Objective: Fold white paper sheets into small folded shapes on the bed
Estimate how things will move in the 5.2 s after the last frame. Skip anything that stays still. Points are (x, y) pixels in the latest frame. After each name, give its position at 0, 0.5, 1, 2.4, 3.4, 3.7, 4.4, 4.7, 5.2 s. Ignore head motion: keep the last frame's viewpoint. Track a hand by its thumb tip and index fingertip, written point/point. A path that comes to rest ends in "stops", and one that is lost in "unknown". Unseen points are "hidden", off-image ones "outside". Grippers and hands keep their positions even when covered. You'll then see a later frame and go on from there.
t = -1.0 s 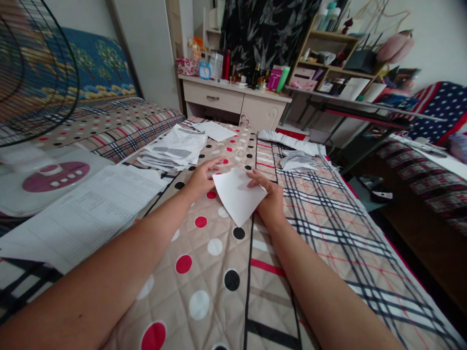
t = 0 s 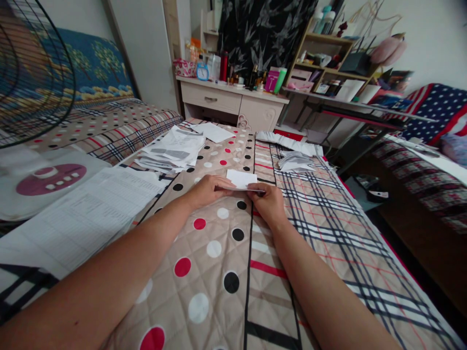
left hand: (232, 193)/(237, 192) (233, 184)/(228, 185) (234, 180)/(231, 180) (231, 176)/(228, 177) stops
right hand: (251, 192)/(248, 189) (253, 190)/(256, 195) (253, 185)/(260, 188) (258, 180)/(260, 187) (259, 179)/(262, 185) (260, 178)/(263, 186) (262, 179)/(265, 187) stops

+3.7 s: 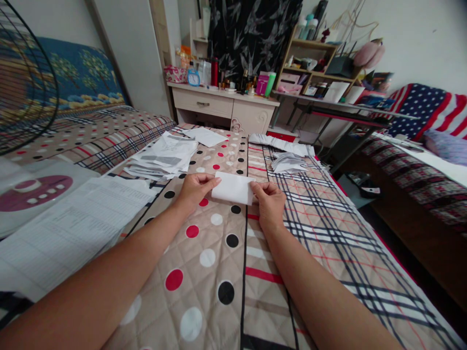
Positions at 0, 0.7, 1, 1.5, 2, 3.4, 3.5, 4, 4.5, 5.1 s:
folded white paper sheet: (233, 189) (234, 190) (234, 190) (235, 188) (235, 189) (229, 194) (226, 195) (243, 179) (240, 179) (239, 167)
left hand: (223, 180)/(220, 182) (224, 181)/(220, 184) (223, 181)/(219, 185) (223, 181)/(219, 185) (222, 180)/(220, 185) (217, 173)/(221, 170) (221, 178)/(221, 168) (229, 186)/(228, 186) (221, 176)/(219, 189) (231, 184)/(225, 188)
right hand: (253, 182)/(256, 189) (254, 183)/(257, 190) (255, 183)/(260, 191) (255, 181)/(260, 189) (255, 182)/(260, 190) (263, 178)/(247, 187) (245, 184)/(241, 188) (254, 183)/(257, 181) (250, 185)/(254, 183) (245, 182)/(245, 188)

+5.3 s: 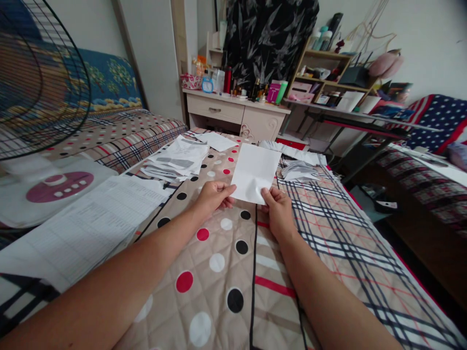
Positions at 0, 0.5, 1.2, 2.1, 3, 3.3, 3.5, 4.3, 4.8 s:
folded white paper sheet: (255, 174) (244, 248) (246, 236) (244, 206) (242, 186) (244, 193) (245, 195) (245, 191) (244, 190)
left hand: (237, 184)/(231, 194) (240, 199)/(243, 203) (231, 208)/(231, 213) (215, 181)/(215, 184) (238, 194)/(242, 192) (237, 201)/(237, 200) (238, 197)/(235, 198) (237, 187)/(233, 186) (238, 189)/(233, 190)
right hand: (262, 188)/(260, 193) (253, 222)/(262, 227) (256, 213)/(261, 217) (263, 202)/(265, 205) (258, 193)/(257, 192) (256, 200)/(257, 206) (256, 195)/(262, 209) (258, 192)/(265, 198) (260, 190)/(260, 195)

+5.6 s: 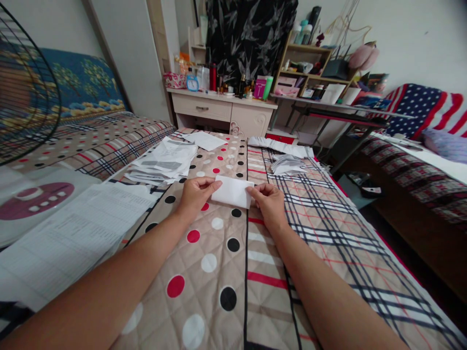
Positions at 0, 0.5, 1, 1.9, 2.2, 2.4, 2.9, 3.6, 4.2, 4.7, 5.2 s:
folded white paper sheet: (233, 192) (235, 192) (235, 192) (235, 193) (234, 192) (234, 193) (234, 193) (232, 202) (240, 208) (235, 207) (240, 206)
left hand: (222, 183)/(220, 184) (224, 184)/(220, 187) (224, 185)/(221, 188) (224, 185)/(220, 188) (224, 184)/(220, 187) (224, 184)/(220, 187) (223, 183)/(218, 189) (221, 195)/(219, 188) (240, 203)/(239, 204) (230, 211)/(239, 205) (247, 216)/(237, 203)
right hand: (247, 186)/(254, 193) (250, 184)/(256, 192) (251, 184)/(258, 192) (252, 183)/(255, 185) (253, 183)/(254, 187) (252, 184)/(254, 188) (252, 184)/(253, 188) (247, 197)/(248, 199) stops

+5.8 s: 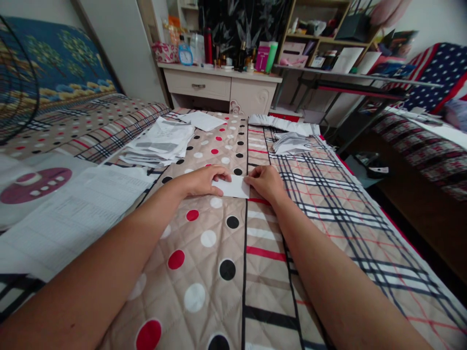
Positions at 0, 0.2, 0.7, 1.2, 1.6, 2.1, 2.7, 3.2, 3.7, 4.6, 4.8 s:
folded white paper sheet: (233, 187) (230, 185) (240, 165) (230, 153) (235, 157) (229, 152) (233, 156) (260, 149) (236, 155) (222, 153) (222, 154)
left hand: (219, 194)/(229, 182) (212, 192)/(217, 176) (239, 177)/(233, 182) (237, 168)/(236, 175) (237, 171)/(236, 178) (233, 169)/(232, 173) (227, 171)/(226, 174) (213, 163)/(212, 166) (236, 170)/(233, 177) (221, 168)/(218, 175) (220, 167)/(218, 174)
right hand: (247, 178)/(248, 180) (247, 176)/(249, 179) (258, 161)/(263, 165) (254, 156)/(250, 161) (235, 168)/(241, 178) (236, 167)/(235, 177) (242, 169)/(244, 179) (266, 162)/(269, 172) (244, 170)/(248, 177) (256, 168)/(258, 170) (246, 169)/(248, 171)

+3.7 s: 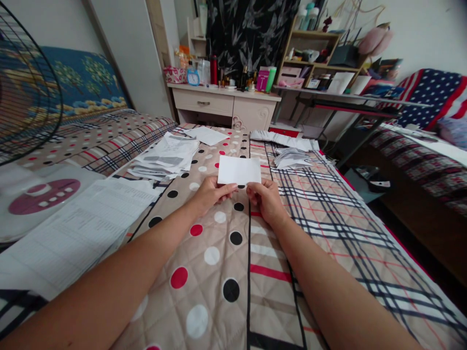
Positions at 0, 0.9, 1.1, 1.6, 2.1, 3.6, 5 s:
folded white paper sheet: (239, 171) (227, 169) (226, 169) (233, 168) (253, 165) (235, 167) (234, 187)
left hand: (240, 185)/(236, 192) (225, 183)/(222, 189) (224, 182)/(222, 189) (236, 184)/(235, 187) (217, 174)/(219, 177) (240, 188)/(236, 196) (228, 170)/(223, 160)
right hand: (248, 185)/(251, 192) (258, 183)/(260, 186) (249, 185)/(251, 186) (238, 185)/(242, 192) (255, 183)/(257, 187) (237, 185)/(241, 193) (242, 193)/(253, 203)

